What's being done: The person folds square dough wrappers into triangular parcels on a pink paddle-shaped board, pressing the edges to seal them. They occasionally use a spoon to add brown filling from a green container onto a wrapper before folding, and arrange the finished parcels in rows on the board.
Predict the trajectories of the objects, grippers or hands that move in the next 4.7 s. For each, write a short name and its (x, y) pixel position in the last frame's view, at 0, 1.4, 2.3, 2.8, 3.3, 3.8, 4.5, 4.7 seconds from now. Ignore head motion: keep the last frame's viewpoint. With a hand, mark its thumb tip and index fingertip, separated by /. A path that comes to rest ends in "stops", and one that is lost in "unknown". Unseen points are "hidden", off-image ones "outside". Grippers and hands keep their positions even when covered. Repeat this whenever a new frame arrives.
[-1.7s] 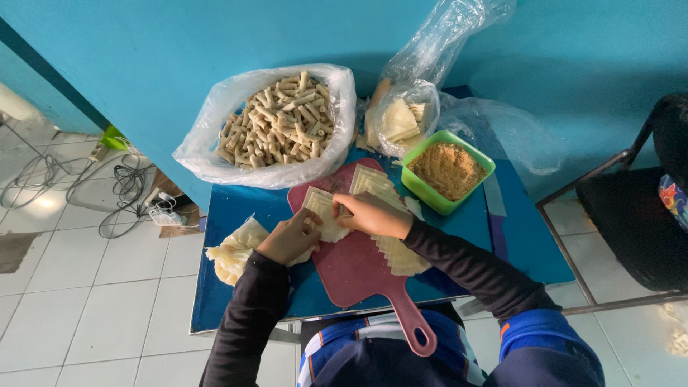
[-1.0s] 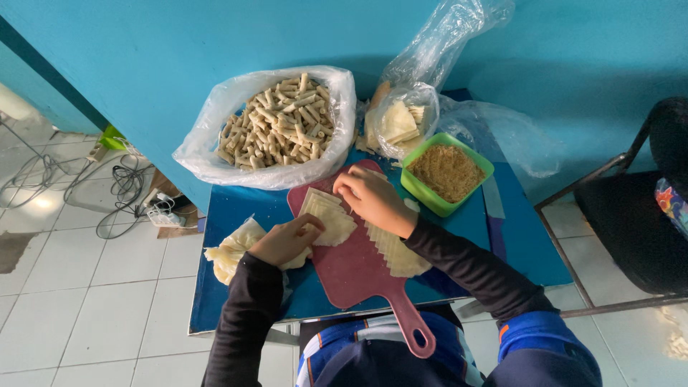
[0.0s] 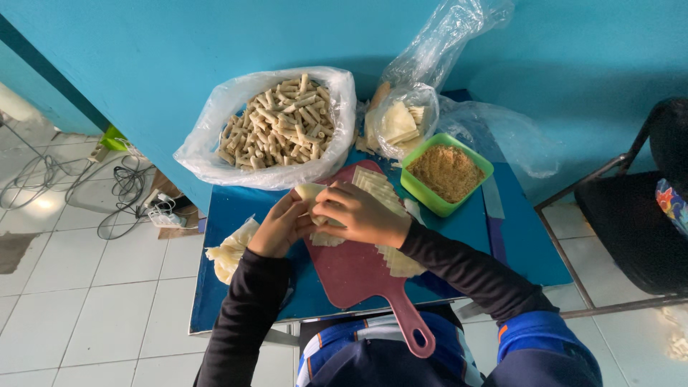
small stack of dough wrappers: (311, 198) (313, 205) (296, 254) (297, 268) (296, 268) (296, 268) (308, 237) (309, 230)
thin pale dough wrapper: hidden (331, 193) (326, 216) (334, 232) (334, 233) (334, 233) hidden hidden
left hand: (303, 199)/(314, 189) (304, 205)/(309, 192) (316, 213)/(323, 196) (327, 236)/(313, 215) (327, 235)/(312, 222) (329, 234)/(312, 222) (270, 178)/(293, 187) (270, 180)/(291, 184)
right hand: (321, 230)/(317, 214) (339, 175)/(336, 180) (337, 203)/(331, 205) (338, 230)/(351, 225) (342, 233)/(356, 231) (342, 231)/(355, 229) (310, 262)/(309, 215) (309, 251)/(313, 214)

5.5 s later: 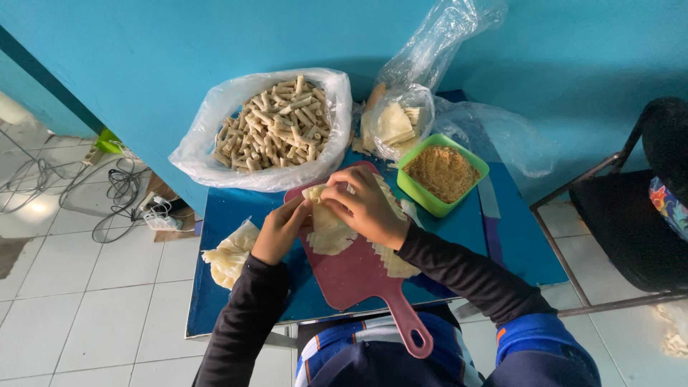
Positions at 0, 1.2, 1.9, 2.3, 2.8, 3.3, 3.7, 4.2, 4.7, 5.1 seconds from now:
small stack of dough wrappers: (320, 204) (300, 257) (300, 266) (299, 265) (313, 221) (321, 206) (318, 203) (319, 207) (297, 232) (299, 254)
thin pale dough wrapper: hidden hidden hidden hidden hidden hidden hidden hidden (335, 202) (334, 222)
left hand: (305, 203)/(315, 200) (323, 238)/(316, 224) (324, 249)/(319, 237) (325, 248)/(321, 236) (297, 215)/(311, 190) (318, 217)/(314, 194) (313, 213)/(314, 200) (313, 212)/(311, 211) (294, 202)/(309, 197) (323, 228)/(323, 224)
right hand: (330, 204)/(326, 196) (343, 230)/(335, 217) (340, 238)/(330, 222) (341, 239)/(335, 227) (321, 251)/(320, 223) (328, 213)/(326, 193) (325, 215)/(319, 199) (329, 207)/(328, 201) (338, 195)/(336, 190) (338, 217)/(329, 205)

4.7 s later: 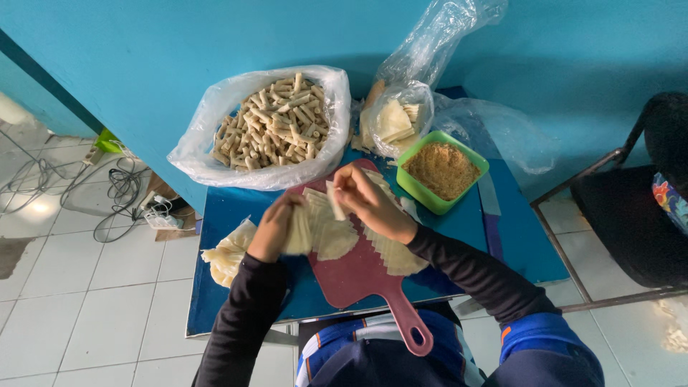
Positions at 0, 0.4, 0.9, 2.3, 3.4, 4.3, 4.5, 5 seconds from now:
small stack of dough wrappers: (297, 230) (299, 252) (298, 273) (320, 218) (314, 206) (291, 222) (306, 256) (305, 275)
thin pale dough wrapper: (334, 200) (334, 220) (333, 242) (337, 251) (337, 251) (337, 251) (337, 251) hidden
thin pale dough wrapper: hidden hidden hidden hidden hidden (346, 222) (344, 235) (338, 246)
left hand: (293, 200)/(309, 196) (323, 226)/(323, 222) (324, 255)/(320, 244) (309, 236)/(315, 194) (308, 212)/(313, 203) (285, 195)/(301, 200) (315, 226)/(332, 217) (323, 249)/(319, 238)
right hand: (337, 193)/(336, 188) (338, 215)/(329, 203) (341, 244)/(326, 217) (322, 240)/(316, 206) (330, 214)/(328, 209) (350, 222)/(352, 215) (349, 236)/(347, 228) (347, 234)/(349, 227)

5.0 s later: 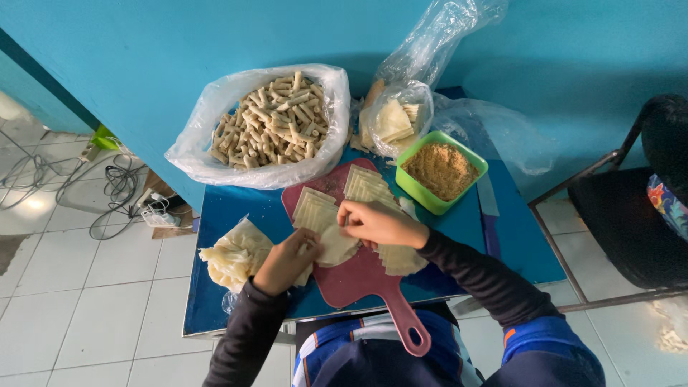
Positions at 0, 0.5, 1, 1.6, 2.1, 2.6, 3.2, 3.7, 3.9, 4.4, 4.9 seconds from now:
small stack of dough wrappers: (303, 274) (305, 285) (304, 288) (326, 205) (331, 196) (326, 193) (319, 207) (321, 257) (319, 245) (311, 256) (322, 285)
thin pale dough wrapper: (337, 245) (338, 255) (338, 257) (342, 259) (342, 259) (342, 259) (342, 259) (342, 259) (342, 259) hidden hidden
thin pale dough wrapper: hidden hidden hidden hidden hidden hidden (356, 181) (346, 194) (336, 198) (337, 232) (342, 258)
left hand: (321, 248)/(317, 237) (327, 258)/(322, 250) (327, 259)/(325, 255) (324, 224)/(315, 185) (318, 202)/(323, 187) (316, 205)/(322, 188) (306, 186)/(320, 187) (336, 224)/(358, 236) (327, 201)/(350, 212) (332, 231)/(331, 232) (332, 259)/(321, 245)
right hand: (345, 233)/(347, 226) (346, 249)/(349, 234) (345, 251)/(348, 237) (334, 224)/(334, 191) (344, 205)/(336, 200) (343, 214)/(339, 208) (375, 163)/(367, 165) (352, 180)/(354, 176) (345, 189)/(346, 184) (345, 214)/(331, 206) (348, 251)/(347, 233)

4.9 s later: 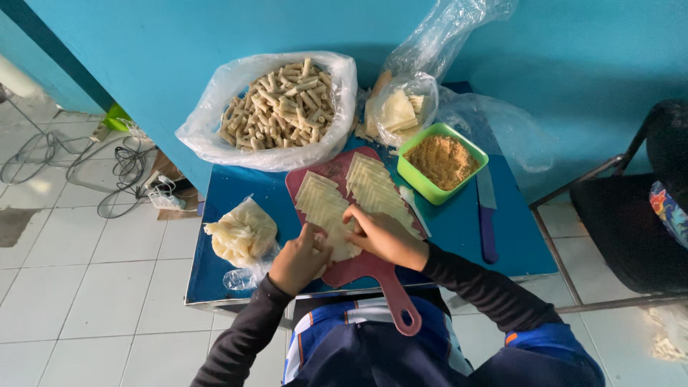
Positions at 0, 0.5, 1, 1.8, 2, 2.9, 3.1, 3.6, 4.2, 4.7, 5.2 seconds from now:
small stack of dough wrappers: (320, 270) (329, 259) (339, 246) (343, 216) (341, 213) (347, 221) (347, 223) (339, 230) (334, 274) (325, 288) (326, 294)
left hand: (332, 246)/(321, 231) (331, 254)/(325, 248) (333, 235)/(329, 218) (335, 234)/(334, 219) (338, 232)/(337, 218) (339, 230)/(341, 218) (338, 233)/(340, 221) (329, 223)/(330, 223) (340, 244)/(348, 229) (334, 255)/(331, 244) (336, 260)/(336, 250)
right hand: (348, 239)/(348, 221) (346, 241)/(349, 229) (335, 262)/(328, 224) (352, 221)/(353, 204) (351, 224)/(350, 212) (356, 225)/(351, 219) (355, 228)/(349, 220) (359, 236)/(360, 232) (357, 233)/(353, 231) (357, 247)/(344, 223) (356, 250)/(345, 228)

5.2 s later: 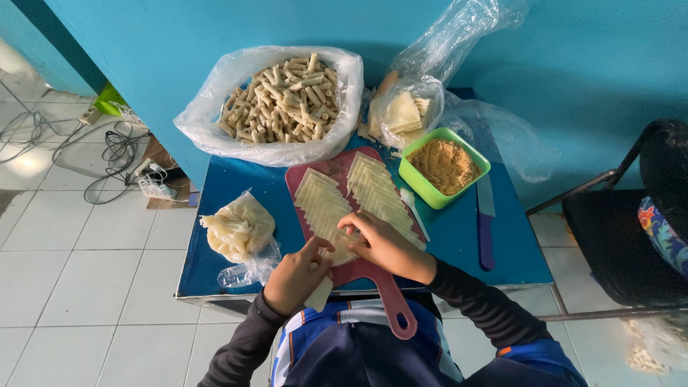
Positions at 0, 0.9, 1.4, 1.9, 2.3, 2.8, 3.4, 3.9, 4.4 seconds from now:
small stack of dough wrappers: (318, 293) (332, 269) (335, 249) (340, 244) (336, 241) (347, 246) (341, 235) (345, 248) (318, 272)
thin pale dough wrapper: hidden hidden hidden hidden hidden hidden hidden (348, 233) (369, 215)
left hand: (330, 259)/(330, 249) (337, 246)/(337, 219) (340, 257)/(323, 244) (330, 239)/(337, 240) (329, 247)/(332, 235) (337, 246)/(345, 236) (341, 265)/(341, 229) (338, 249)/(342, 232) (314, 241)/(341, 240)
right hand: (350, 250)/(340, 227) (336, 250)/(322, 233) (344, 247)/(343, 227) (352, 250)/(353, 243) (353, 247)/(354, 246) (358, 234)/(356, 225) (352, 248)/(352, 242) (363, 237)/(363, 232) (380, 211)/(374, 206)

